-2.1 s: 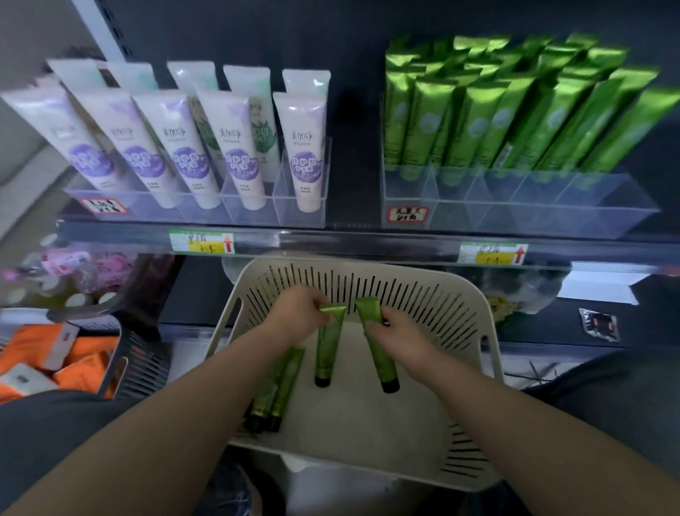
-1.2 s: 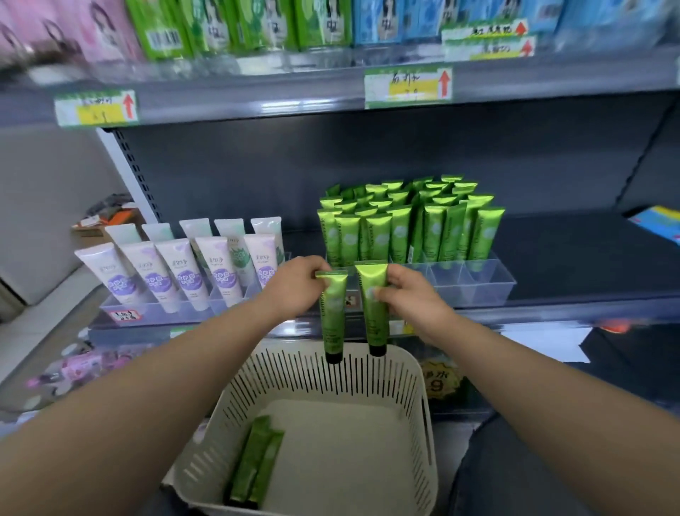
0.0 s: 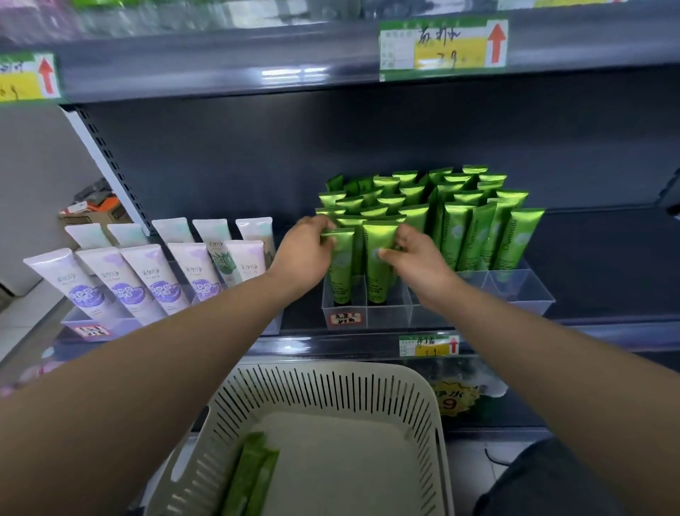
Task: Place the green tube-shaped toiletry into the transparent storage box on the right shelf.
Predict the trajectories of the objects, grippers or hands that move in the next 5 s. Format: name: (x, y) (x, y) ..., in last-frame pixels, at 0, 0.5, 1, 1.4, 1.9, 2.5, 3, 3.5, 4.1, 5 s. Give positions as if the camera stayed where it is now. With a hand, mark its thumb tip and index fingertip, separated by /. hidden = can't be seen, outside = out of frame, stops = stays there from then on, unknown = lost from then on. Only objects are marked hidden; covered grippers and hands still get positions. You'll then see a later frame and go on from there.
green tube with black cap: (378, 263) (377, 270) (380, 277) stops
green tube with black cap: (245, 476) (245, 476) (245, 476) (245, 476) (245, 476) (245, 476) (245, 476) (245, 437) (246, 439) (257, 497)
green tube with black cap: (261, 484) (261, 484) (261, 484) (261, 484) (261, 484) (261, 484) (261, 484) (276, 459) (272, 455) (284, 497)
left hand: (329, 235)/(332, 228) (332, 243)/(338, 228) (326, 262)/(328, 213) (309, 307)/(300, 237) (280, 393)/(265, 323) (261, 447)/(257, 389) (258, 451)/(247, 430) (249, 458)/(247, 454) (249, 458)/(251, 466) (270, 472)/(265, 475)
right hand: (375, 250)/(383, 229) (379, 253)/(374, 229) (371, 256)/(367, 210) (334, 298)/(335, 223) (289, 393)/(292, 319) (280, 460)/(285, 393) (275, 483)/(288, 439) (268, 486)/(284, 470) (272, 465)/(271, 471) (289, 471)/(290, 466)

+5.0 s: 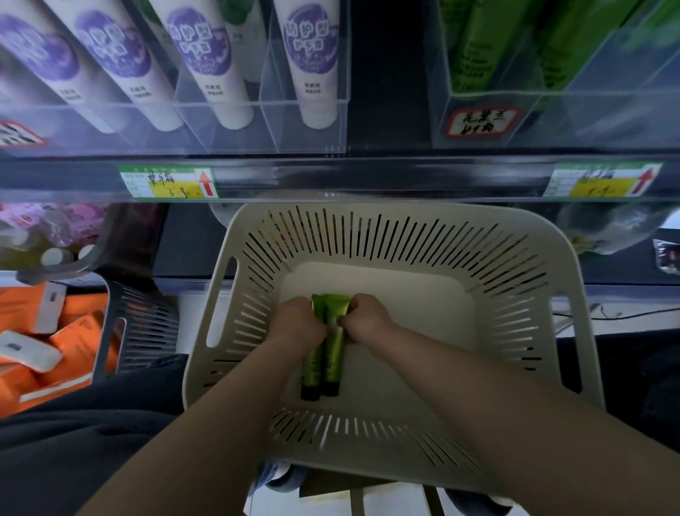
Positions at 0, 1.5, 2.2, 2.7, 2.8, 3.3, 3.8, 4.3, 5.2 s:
green tube with black cap: (313, 351) outside hidden outside outside outside outside stops
green tube with black cap: (335, 345) outside outside outside outside outside outside stops
left hand: (318, 323)/(314, 326) outside/(654, 149) outside outside outside outside outside unknown
right hand: (340, 322)/(340, 316) outside outside outside outside outside outside unknown

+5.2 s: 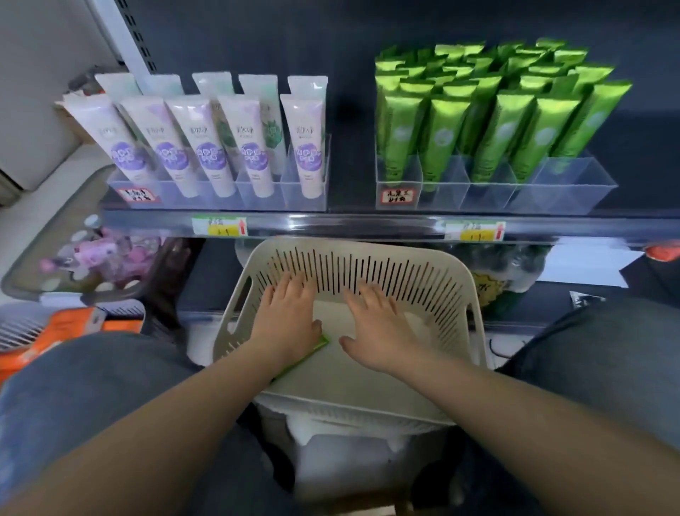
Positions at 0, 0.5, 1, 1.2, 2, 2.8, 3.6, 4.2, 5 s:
green tube with black cap: (303, 356) (303, 356) (302, 356) (301, 363) (339, 340) (457, 268) (651, 130) (639, 123) (622, 136)
left hand: (322, 316)/(313, 270) (314, 334)/(297, 318) (310, 339)/(299, 346) (313, 343)/(300, 344) (343, 322)/(335, 320) (463, 245)/(448, 240) (645, 108)/(624, 110) (622, 109)/(605, 112) (597, 125)/(583, 128)
right hand: (337, 333)/(343, 280) (324, 355)/(331, 323) (317, 351)/(319, 357) (320, 351)/(319, 357) (352, 314)/(349, 315) (472, 234)/(469, 234) (665, 97)/(669, 98) (645, 103)/(654, 100) (617, 124)/(628, 118)

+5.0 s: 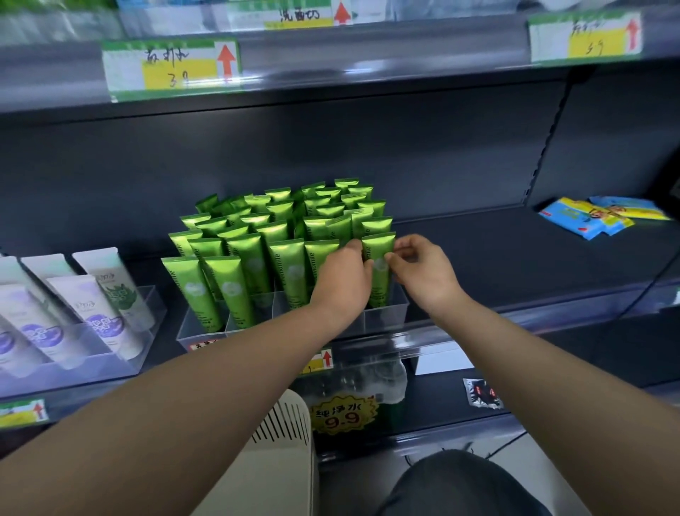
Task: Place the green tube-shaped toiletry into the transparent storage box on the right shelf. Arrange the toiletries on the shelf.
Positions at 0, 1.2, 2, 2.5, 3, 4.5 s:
green tube with black cap: (378, 270) (354, 265) hidden hidden hidden hidden
white tube with purple label: (35, 327) (35, 327) (35, 327) (35, 327) outside outside
left hand: (369, 257)/(362, 259) (212, 299)/(211, 234) outside outside outside outside
right hand: (386, 253)/(389, 249) (233, 292)/(251, 231) outside outside outside outside

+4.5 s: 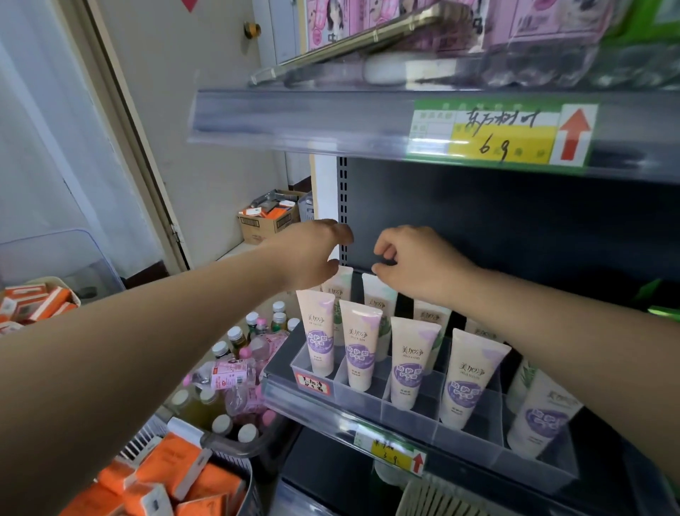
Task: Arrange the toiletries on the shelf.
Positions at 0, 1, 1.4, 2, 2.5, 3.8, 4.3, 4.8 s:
white tube with green leaf print: (339, 293) (343, 292) (343, 290) hidden hidden hidden (342, 276) (342, 276)
white tube with green leaf print: (379, 298) (372, 295) (375, 296) (381, 313) hidden hidden hidden hidden
left hand: (335, 257)/(352, 233) (340, 276)/(351, 259) (337, 279)/(350, 260) (447, 296)/(454, 274) (438, 306)/(439, 295) (441, 276)/(468, 238) (423, 354)/(441, 309) (407, 337)/(429, 319)
right hand: (372, 266)/(375, 258) (374, 290)/(376, 286) (372, 288)/(376, 278) (465, 310)/(463, 296) (486, 328)/(505, 326) (476, 283)/(466, 247) (470, 358)/(453, 316) (469, 362)/(459, 344)

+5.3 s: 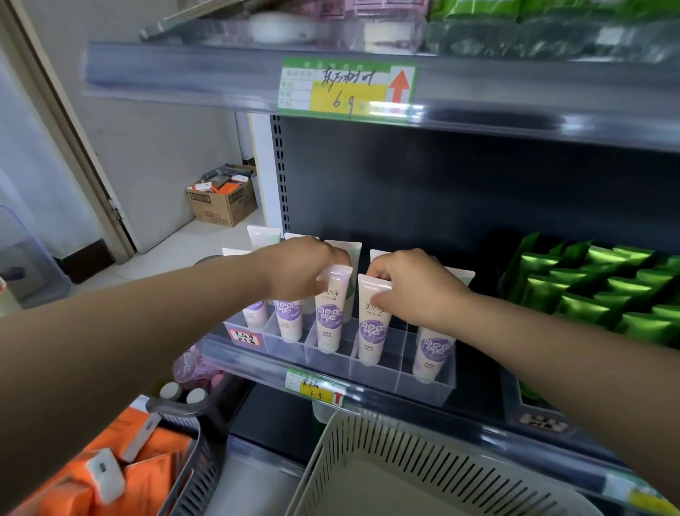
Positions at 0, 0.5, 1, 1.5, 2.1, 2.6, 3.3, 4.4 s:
green tube with black cap: (544, 374) (544, 374) (544, 374) (544, 374) (544, 374) hidden hidden (555, 363)
green tube with black cap: (599, 397) (599, 397) (599, 397) hidden hidden hidden hidden (601, 377)
white tube with purple label: (331, 309) (333, 314) (381, 314) stops
white tube with purple label: (373, 320) (377, 321) hidden hidden (398, 317) stops
white tube with purple label: (432, 351) (432, 351) (438, 338) (437, 337) (426, 332) (429, 334) (434, 334) (490, 364)
white tube with green leaf print: (461, 277) (461, 277) (461, 277) (457, 280) (441, 275) (442, 276) (439, 275) (460, 276)
left hand: (327, 282)/(347, 269) (325, 286)/(350, 256) (420, 256)/(436, 231) (441, 266)/(451, 268) (427, 258)/(440, 258) (426, 259)/(439, 262) (422, 255)/(437, 252) (585, 329)/(586, 303)
right hand: (380, 297)/(367, 288) (386, 287)/(386, 258) (454, 302)/(453, 283) (455, 307)/(453, 310) (441, 301)/(434, 297) (441, 303)/(434, 301) (443, 301)/(438, 306) (649, 351)/(633, 315)

